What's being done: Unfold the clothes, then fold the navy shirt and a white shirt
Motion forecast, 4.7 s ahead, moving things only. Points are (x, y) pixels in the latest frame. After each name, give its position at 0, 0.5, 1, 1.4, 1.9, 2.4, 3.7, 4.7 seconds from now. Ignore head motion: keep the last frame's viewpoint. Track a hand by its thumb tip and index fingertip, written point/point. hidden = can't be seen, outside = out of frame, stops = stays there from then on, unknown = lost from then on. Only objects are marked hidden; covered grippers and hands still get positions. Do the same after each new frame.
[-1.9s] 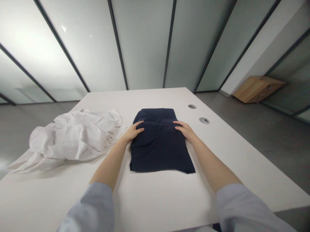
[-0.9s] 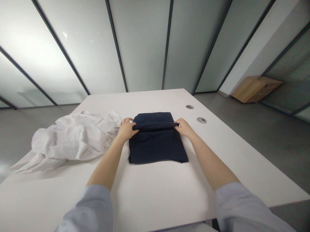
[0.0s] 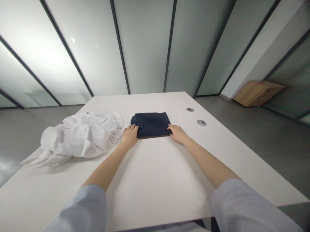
left hand: (136, 136)/(139, 128) (138, 137)/(139, 130) (141, 137)/(145, 130) (135, 136)/(137, 128) (134, 136)/(138, 130) (133, 128)/(134, 129) (149, 129)/(146, 123) (148, 129)/(146, 124)
right hand: (172, 133)/(166, 130) (170, 134)/(165, 130) (168, 134)/(162, 132) (170, 134)/(164, 131) (172, 135)/(166, 132) (172, 127)/(170, 129) (154, 128)/(153, 123) (152, 134)/(154, 125)

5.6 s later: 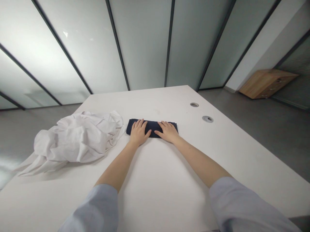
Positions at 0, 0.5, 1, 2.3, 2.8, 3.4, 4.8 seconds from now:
navy shirt: (152, 128) (157, 126) (191, 115) (210, 115) stops
left hand: (150, 130)/(147, 122) (140, 126)/(138, 124) (140, 127)/(138, 126) (140, 129)/(139, 128) (140, 129)/(139, 128) (140, 129)/(139, 128) (137, 134)/(136, 128)
right hand: (155, 131)/(159, 123) (154, 136)/(154, 125) (185, 120)/(187, 114) (169, 129)/(168, 124) stops

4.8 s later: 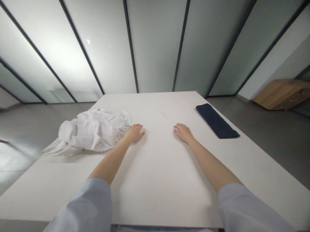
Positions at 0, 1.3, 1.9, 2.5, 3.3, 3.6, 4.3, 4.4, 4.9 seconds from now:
white button-up shirt: (94, 130) (167, 132) (163, 130) (162, 132) (163, 126) (163, 127) (162, 138) (161, 138) (164, 132)
left hand: (143, 132)/(142, 127) (166, 137)/(166, 131) (154, 134)/(156, 132) (158, 135)/(157, 130) (147, 130)/(145, 126) (146, 129)/(144, 125) (147, 134)/(151, 130) (144, 129)/(146, 123) (157, 133)/(154, 130)
right hand: (175, 131)/(173, 127) (183, 124)/(181, 121) (174, 129)/(174, 127) (175, 130)/(172, 125) (176, 131)/(176, 124) (175, 131)/(180, 128) (165, 134)/(166, 138) (167, 134)/(166, 132) (171, 132)/(174, 127)

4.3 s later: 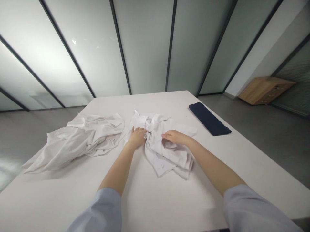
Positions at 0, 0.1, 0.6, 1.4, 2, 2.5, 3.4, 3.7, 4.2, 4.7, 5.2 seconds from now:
white button-up shirt: (158, 140) (157, 140) (160, 134) (156, 135) (156, 133) (154, 135) (155, 134) (154, 133) (154, 137) (156, 139) (158, 141)
left hand: (143, 137)/(147, 132) (139, 132)/(140, 125) (152, 135)/(149, 132) (140, 128)/(139, 125) (133, 122)/(135, 118) unknown
right hand: (161, 136)/(163, 140) (163, 136)/(161, 134) (167, 133)/(169, 128) (164, 135)/(165, 128) (168, 134)/(169, 127) (162, 137)/(164, 130) (161, 137)/(164, 128) (164, 135)/(167, 127) (170, 140)/(170, 130) (165, 137)/(166, 130) (170, 129)/(170, 122)

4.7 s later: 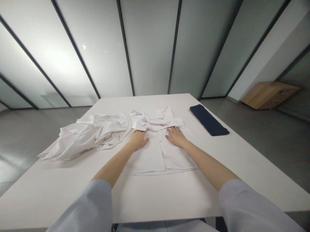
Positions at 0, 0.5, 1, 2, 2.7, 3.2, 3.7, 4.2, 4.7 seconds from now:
left hand: (148, 138)/(148, 132) (150, 135)/(150, 133) (149, 131)/(146, 121) (107, 115)/(110, 114) (142, 127)/(139, 125) (143, 126)/(142, 124) unknown
right hand: (166, 135)/(167, 129) (171, 128)/(171, 122) (155, 120)/(153, 119) unknown

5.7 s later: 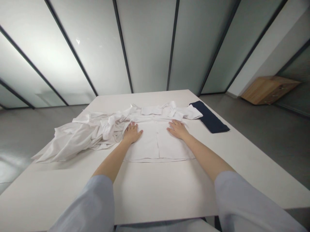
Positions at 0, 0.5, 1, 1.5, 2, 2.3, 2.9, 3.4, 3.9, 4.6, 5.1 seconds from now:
white button-up shirt: (157, 130) (157, 136) (158, 142) (158, 144) (159, 144) (158, 144) (156, 137) stops
left hand: (142, 130)/(136, 124) (142, 140)/(137, 133) (144, 135)/(139, 128) (143, 121)/(141, 114) (145, 107)/(141, 102) (151, 125)/(145, 120) (149, 124)/(144, 120) (146, 131)/(143, 125) (146, 128)/(145, 123) (143, 128)/(146, 123) (138, 131)/(140, 123)
right hand: (168, 128)/(169, 123) (167, 135)/(169, 128) (170, 135)/(173, 127) (162, 119)/(161, 114) (160, 106)/(161, 102) (157, 126)/(160, 120) (163, 121)/(164, 116) (175, 122)/(176, 120) (184, 109)/(183, 113) (166, 130)/(167, 133) (178, 121)/(178, 126)

